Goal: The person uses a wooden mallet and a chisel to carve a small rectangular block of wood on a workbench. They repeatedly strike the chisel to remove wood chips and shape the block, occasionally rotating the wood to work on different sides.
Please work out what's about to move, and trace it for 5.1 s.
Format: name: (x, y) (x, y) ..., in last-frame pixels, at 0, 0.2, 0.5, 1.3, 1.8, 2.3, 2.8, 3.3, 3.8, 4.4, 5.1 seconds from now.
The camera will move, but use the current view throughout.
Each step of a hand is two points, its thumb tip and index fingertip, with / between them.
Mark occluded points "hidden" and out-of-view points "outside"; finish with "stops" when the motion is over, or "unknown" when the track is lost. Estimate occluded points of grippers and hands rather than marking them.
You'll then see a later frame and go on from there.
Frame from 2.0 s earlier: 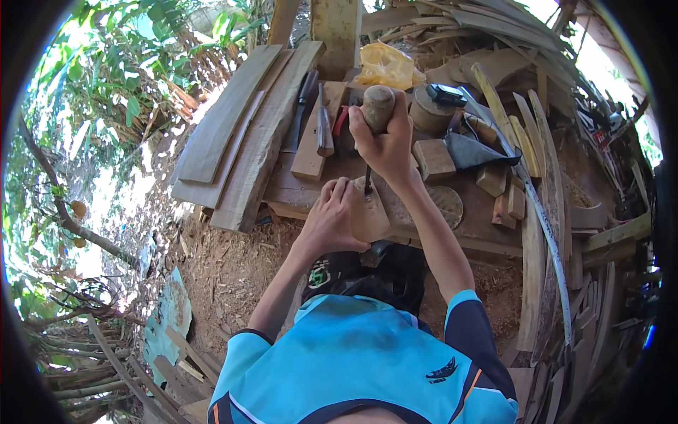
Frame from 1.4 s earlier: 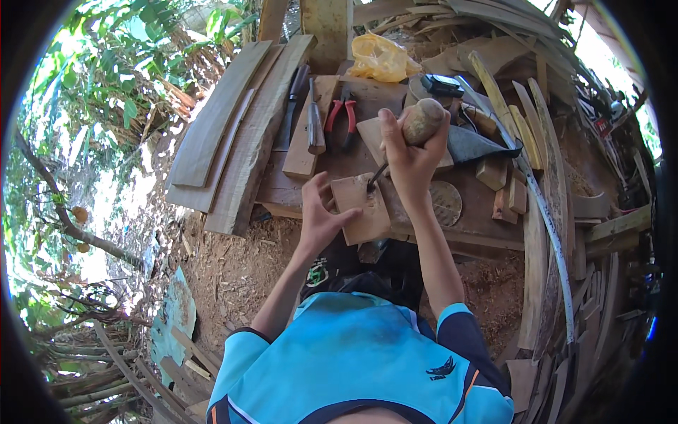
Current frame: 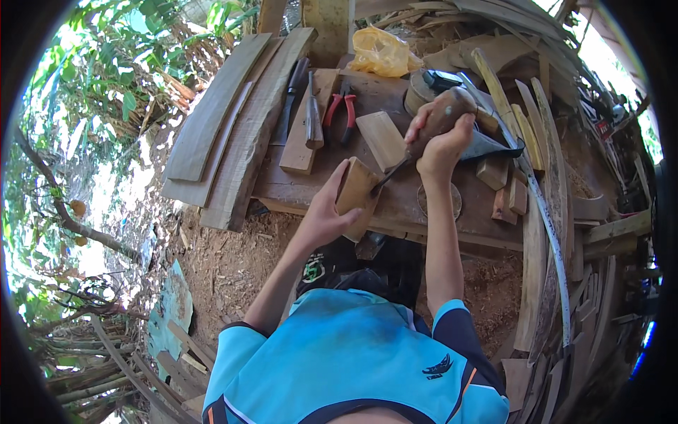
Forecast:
chisel with a thick wooden handle: (426, 135) (432, 138) (435, 140) (422, 134) (433, 147) (412, 144) (436, 143) (416, 125) (396, 114) (394, 107) (397, 108)
rectangular wooden mallet block: (382, 140) (382, 140) (382, 140) (382, 140) (382, 140) (382, 140) (382, 140) (382, 140) (382, 140) (382, 140) (428, 112)
left hand: (358, 209)/(348, 161) (358, 209)/(348, 162) (358, 210)/(349, 163) (359, 210)/(348, 164) (350, 215)/(335, 167) (342, 201)/(344, 163) (360, 217)/(333, 189) (362, 210)/(342, 171) (371, 211)/(343, 173) (397, 146)/(387, 100) (409, 124)/(403, 118)
right hand: (471, 110)/(432, 106) (484, 119)/(439, 107) (485, 125)/(440, 110) (463, 113)/(430, 108) (408, 130)/(396, 133) (446, 93)/(422, 107) (458, 104)/(475, 110) (422, 98)/(450, 88) (398, 80)/(419, 65) (388, 92)/(401, 72) (376, 158)/(381, 129)

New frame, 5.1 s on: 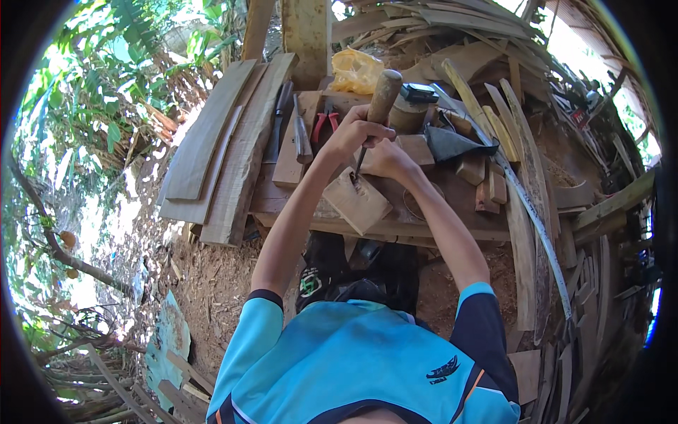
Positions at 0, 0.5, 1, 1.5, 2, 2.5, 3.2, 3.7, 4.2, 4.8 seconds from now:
chisel with a thick wooden handle: (375, 119) (376, 118) (393, 116) (387, 119) (382, 123) (390, 121) (364, 115) (368, 119) (295, 143) (279, 178)
small wooden block with a carved hole: (357, 201) (357, 201) (357, 201) (357, 201) (357, 201) (357, 201) (345, 203) stops
rectangular wooden mallet block: (401, 120) (419, 107) (524, 44) (443, 76) (532, 37) (396, 155) (378, 147) stops
left hand: (388, 132)/(381, 127) (390, 132)/(386, 125) (404, 132)/(402, 132) (397, 133)/(395, 133) (396, 137)/(392, 135) (398, 136)/(393, 133) (385, 129)/(379, 118) (383, 126)/(382, 117) (318, 139)/(313, 137) (300, 169)/(292, 167)
right hand: (360, 170)/(362, 143) (450, 102)/(431, 95) (524, 60)/(534, 58) (492, 71)/(496, 63) (549, 62)/(552, 59) (402, 149)/(409, 136) (338, 234)/(364, 193) stops

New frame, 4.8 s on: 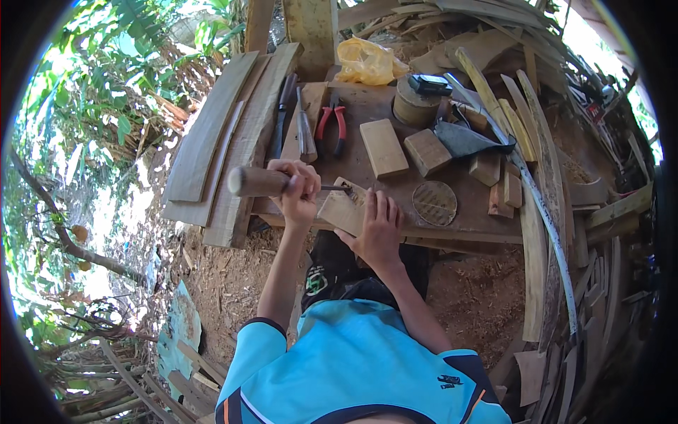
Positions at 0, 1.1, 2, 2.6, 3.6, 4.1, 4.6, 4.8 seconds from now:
chisel with a thick wooden handle: (278, 183) (298, 189) (319, 184) (337, 185) (327, 200) (310, 204) (330, 240) (328, 246)
small wooden block with a carved hole: (346, 208) (350, 208) (355, 216) (355, 216) (355, 216) (355, 216) (340, 193) (340, 195)
rectangular wooden mallet block: (383, 148) (383, 148) (377, 130) (73, 273) (385, 127) (374, 149) stops
left hand: (299, 174)/(292, 171) (332, 184)/(324, 179) (344, 173)/(337, 173) (355, 177)/(350, 181) (344, 185)/(341, 185) (337, 194)/(330, 194) (353, 228)/(346, 225) (354, 238)/(342, 234)
right hand: (341, 230)/(373, 191) (352, 226)/(374, 191) (407, 125)/(380, 118) (397, 230)/outside (400, 137)/(398, 109) (377, 170)/(392, 143) (343, 221)/(364, 178) (343, 223)/(365, 179)

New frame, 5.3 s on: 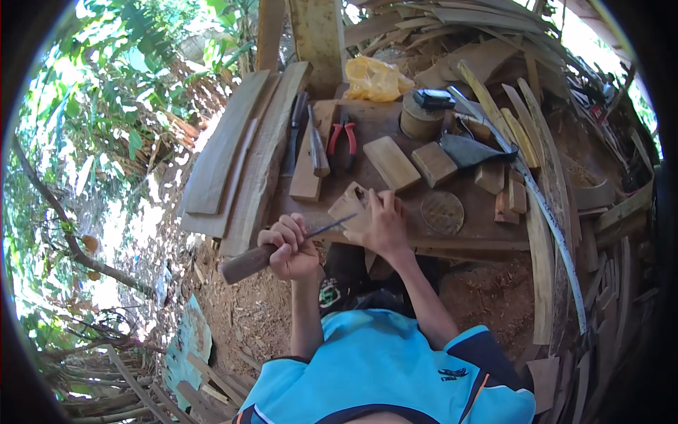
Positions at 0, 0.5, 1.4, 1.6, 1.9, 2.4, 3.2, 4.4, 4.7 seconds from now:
chisel with a thick wooden handle: (275, 251) (415, 257) (416, 158) (402, 153) (402, 153) (410, 152) (410, 152) (418, 159) (422, 174)
small wooden block with a carved hole: (355, 209) (358, 215) (350, 213) (353, 207) (356, 196) (357, 194) (352, 205) stops
left hand: (285, 245)/(282, 248) (416, 266)/(423, 240) (350, 221)/(334, 200) (351, 217)/(338, 193) (345, 208)/(345, 177) (343, 206)/(346, 174) (380, 193)/(383, 167) (354, 181)/(372, 170) (358, 179)/(376, 169)
right hand: (354, 233)/(376, 190) (425, 287)/(429, 257) (424, 127)/(433, 123) (395, 124)/(405, 118) (396, 126)/(406, 123) (419, 125)/(409, 119) (427, 126)/(404, 117) (419, 132)/(445, 131) (430, 147)/(457, 140)

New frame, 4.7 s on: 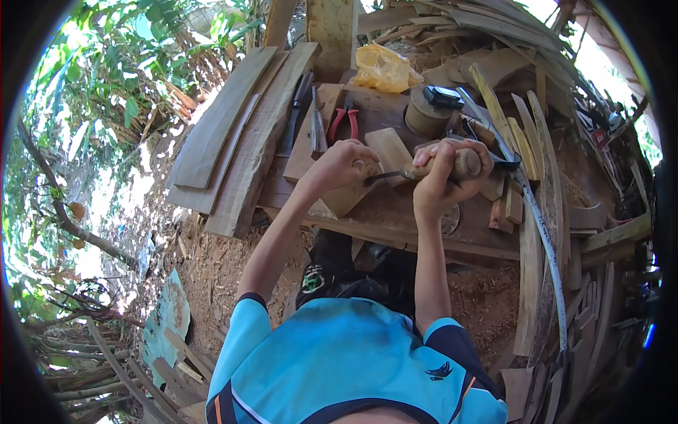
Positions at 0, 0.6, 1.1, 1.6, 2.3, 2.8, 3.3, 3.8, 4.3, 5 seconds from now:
chisel with a thick wooden handle: (429, 170) (425, 159) (417, 154) (414, 153) (409, 150) (413, 149) (413, 146) (399, 128) (407, 135) (413, 139)
rectangular wooden mallet block: (389, 153) (389, 153) (389, 153) (389, 153) (389, 153) (386, 144) (486, 125) (512, 135) (591, 96) (486, 63)
left hand: (358, 166)/(377, 158) (370, 174)/(390, 161) (379, 178)/(390, 167) (390, 183)/(387, 176) (387, 182)/(385, 178) (389, 181)/(384, 176) (389, 182)/(384, 178) (385, 174)/(383, 170) (386, 176)/(387, 169) (390, 180)/(386, 173)
right hand: (441, 143)/(470, 141) (469, 140)/(444, 112) (458, 140)/(431, 114) (451, 136)/(422, 112) (463, 127)/(423, 104) (393, 185)/(394, 170) (521, 151)/(518, 136) (541, 176)/(558, 134) (610, 161)/(628, 130) (540, 120)/(535, 88)

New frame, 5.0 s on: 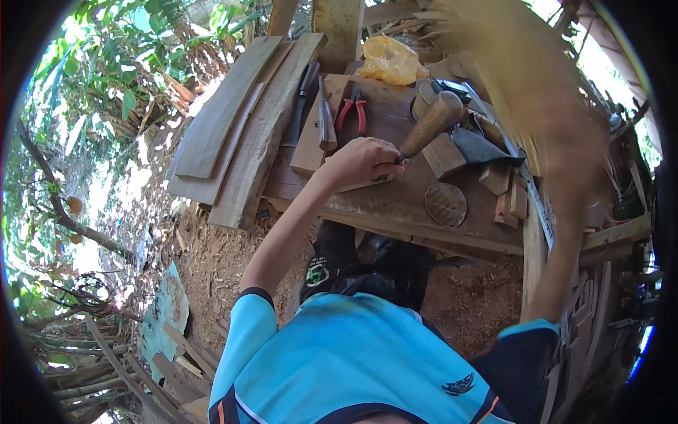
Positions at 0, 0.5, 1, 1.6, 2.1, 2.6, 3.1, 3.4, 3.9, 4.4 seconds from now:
chisel with a thick wooden handle: (424, 131) (418, 116) (417, 131) (427, 133) (426, 134) (428, 137) (429, 139) (433, 144) (433, 133) (429, 132)
rectangular wooden mallet block: (514, 58) (502, 70) (466, 50) (468, 56) (463, 55) (473, 61) (479, 63) (477, 71) (625, 101) hidden
right hand: (555, 118)/(550, 86) (529, 100)/(528, 72) (488, 84)/(489, 60) (502, 87)/(496, 64) (498, 84)/(496, 62) (506, 93)/(502, 72) (508, 97)/(503, 77) (511, 102)/(511, 78) (613, 132)/(634, 124) unknown

